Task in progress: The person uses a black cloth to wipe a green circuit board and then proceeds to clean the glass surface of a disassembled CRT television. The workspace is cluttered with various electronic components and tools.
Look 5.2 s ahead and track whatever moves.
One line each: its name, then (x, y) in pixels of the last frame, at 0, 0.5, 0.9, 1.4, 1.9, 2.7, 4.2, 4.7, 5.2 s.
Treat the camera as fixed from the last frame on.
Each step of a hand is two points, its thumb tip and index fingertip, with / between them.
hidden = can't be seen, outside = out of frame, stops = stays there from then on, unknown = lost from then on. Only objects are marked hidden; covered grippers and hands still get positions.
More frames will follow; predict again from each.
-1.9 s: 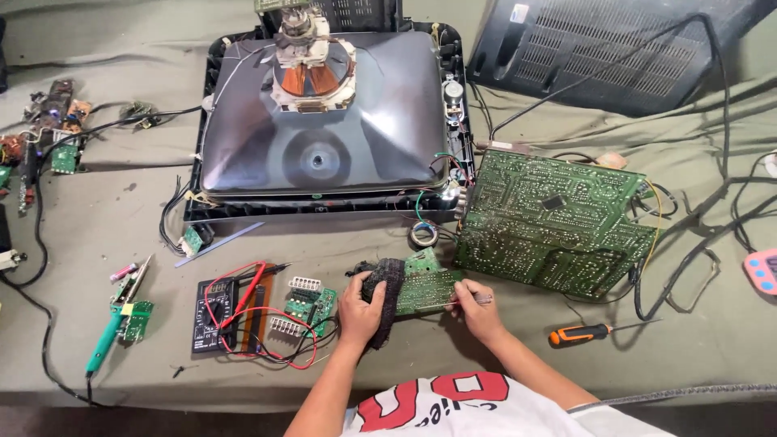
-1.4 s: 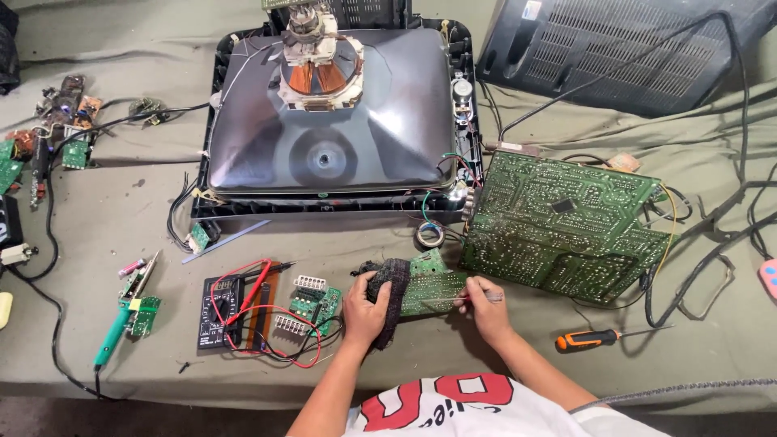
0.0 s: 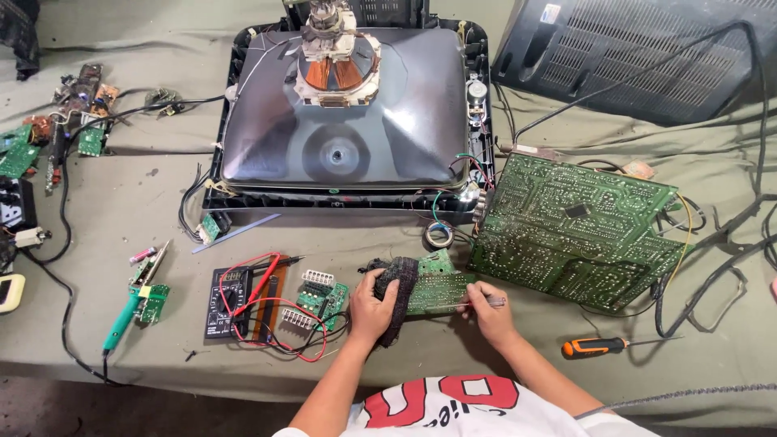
black cloth: (401, 285) (401, 286) (399, 286) (400, 285) (399, 287) (394, 285) (355, 275) (451, 296) (485, 310)
small screwdriver with red and clear handle: (478, 303) (472, 308) (478, 303) (477, 300) (473, 304) (469, 303) (491, 321) (482, 327) (482, 327)
small circuit board with green underside and brown top: (436, 290) (437, 291) (434, 291) (436, 290) (439, 288) (439, 286) (397, 292) (397, 292) (434, 293)
left hand: (397, 281)/(385, 271) (397, 282)/(386, 272) (395, 282)/(384, 271) (396, 281)/(385, 271) (394, 281)/(385, 270) (389, 280)/(381, 270) (340, 277)/(342, 265) (430, 315)/(437, 304) (429, 324)/(429, 275)
right hand: (470, 284)/(465, 304) (465, 289)/(463, 307) (470, 285)/(465, 304) (469, 282)/(464, 301) (466, 284)/(463, 304) (464, 285)/(465, 306) (477, 346)/(480, 319) (460, 365)/(473, 302) (493, 322)/(493, 325)

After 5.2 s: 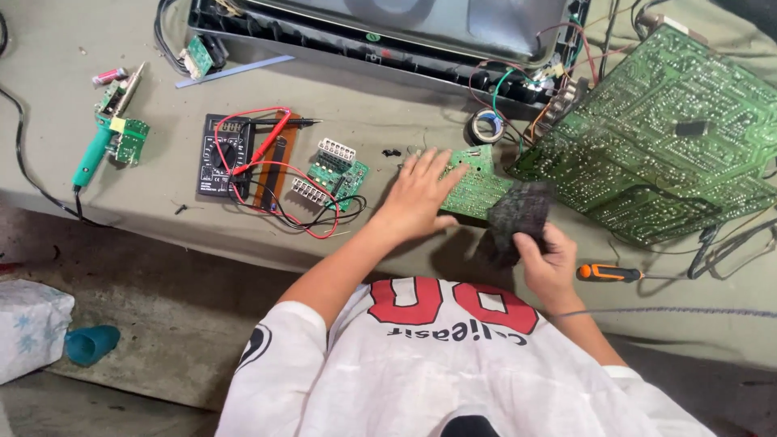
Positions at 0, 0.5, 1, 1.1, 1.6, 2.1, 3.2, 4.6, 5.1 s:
black cloth: (517, 218) (591, 194) outside outside outside outside outside outside outside
small circuit board with green underside and brown top: (467, 191) (422, 118) (390, 97) (380, 100) (382, 119) stops
left hand: (451, 222)/(465, 169) (421, 144)/(413, 112) (385, 100)/(392, 92) (377, 96)/(384, 95) (350, 59)/(339, 34) outside outside stops
right hand: (522, 233)/(520, 235) (597, 211)/(596, 210) outside outside outside outside outside outside outside

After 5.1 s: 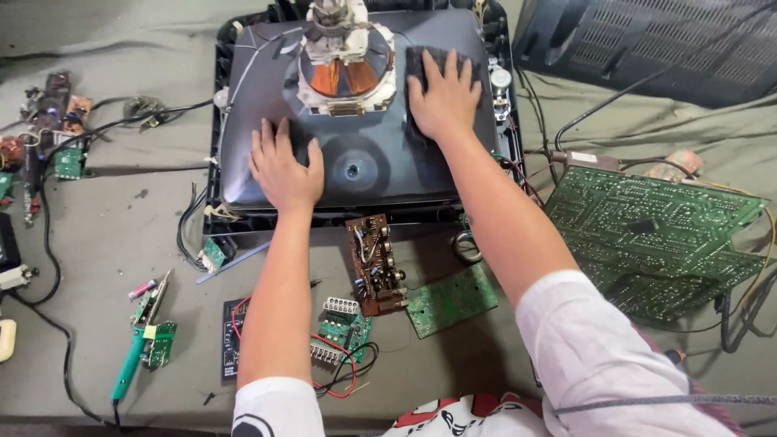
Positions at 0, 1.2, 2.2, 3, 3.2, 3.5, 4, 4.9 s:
black cloth: (435, 75) (437, 88) (439, 74) (437, 88) (434, 66) (434, 74) (430, 119) (436, 108)
right hand: (411, 76)/(427, 52) (416, 89)/(433, 62) (416, 72)/(432, 46) (412, 95)/(427, 66) (413, 65)/(428, 41) (414, 76)/(428, 49) (402, 142)/(415, 101) (414, 124)/(431, 91)

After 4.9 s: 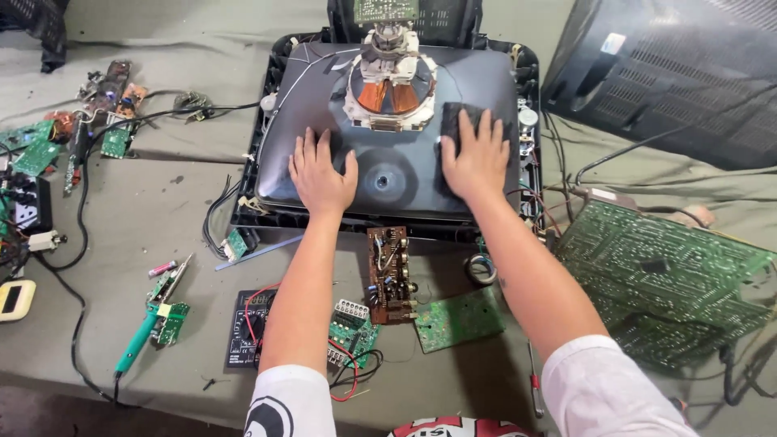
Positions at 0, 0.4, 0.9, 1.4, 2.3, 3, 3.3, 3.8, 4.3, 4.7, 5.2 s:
black cloth: (466, 129) (464, 134) (471, 88) (473, 130) (474, 95) (480, 151) (474, 162) (474, 103) (472, 105) (455, 170) (384, 263)
left hand: (352, 155)/(327, 131) (350, 158)/(326, 134) (350, 155)/(327, 133) (352, 155)/(327, 132) (351, 156)/(329, 132) (351, 156)/(327, 131) (351, 158)/(328, 131) (355, 156)/(330, 132) (357, 158)/(332, 134) (371, 197)/(344, 163) (410, 276)/(394, 250)
right hand: (444, 141)/(463, 113) (430, 154)/(447, 121) (454, 84)/(474, 68) (449, 141)/(474, 115) (455, 93)/(471, 72) (450, 164)/(477, 133) (440, 185)/(466, 144) (451, 112)/(468, 87) (448, 109)/(472, 88) (424, 200)/(438, 157) (392, 264)/(373, 245)

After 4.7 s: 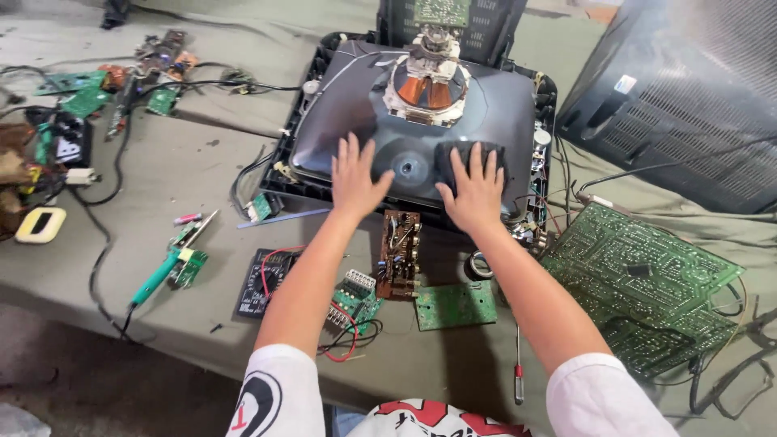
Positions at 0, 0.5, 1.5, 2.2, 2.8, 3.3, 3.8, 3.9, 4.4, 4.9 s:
black cloth: (469, 163) (395, 230) (325, 143) (355, 69) (338, 131) (350, 107) (341, 114) (339, 127) (343, 140) (343, 109)
left hand: (390, 177)/(372, 143) (417, 243)/(404, 224) (333, 152)/(335, 135) (370, 82)/(364, 65) (360, 156)/(347, 126) (370, 120)/(351, 93) (358, 123)/(344, 99) (355, 140)/(340, 113) (356, 159)/(338, 129) (356, 117)/(340, 94)
right hand: (438, 185)/(456, 150) (403, 232)/(389, 212) (452, 157)/(483, 134) (462, 145)/(486, 128) stops

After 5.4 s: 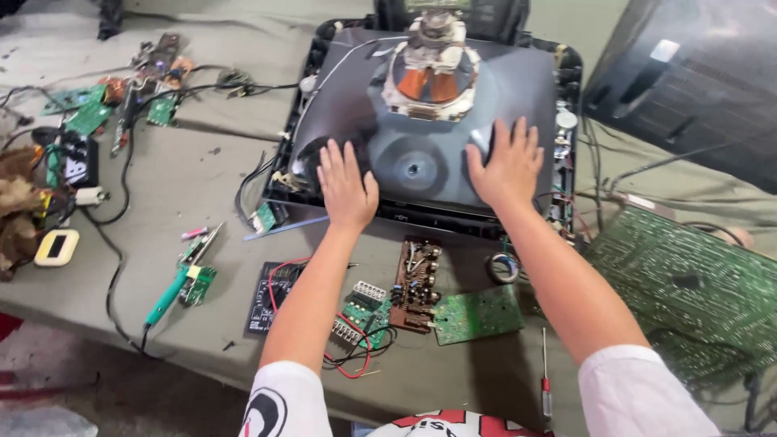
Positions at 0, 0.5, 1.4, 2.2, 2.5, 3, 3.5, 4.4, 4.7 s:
black cloth: (338, 160) (343, 94) (367, 171) (337, 106) (336, 139) (364, 140) (346, 103) (343, 105) (335, 116)
left hand: (369, 177)/(348, 145) (357, 89)/(343, 70) (401, 188)/(383, 156) (357, 102)/(340, 83) (356, 144)/(335, 118) (399, 164)/(384, 127) (359, 112)/(343, 92) (354, 108)/(336, 90) (353, 116)/(331, 101)

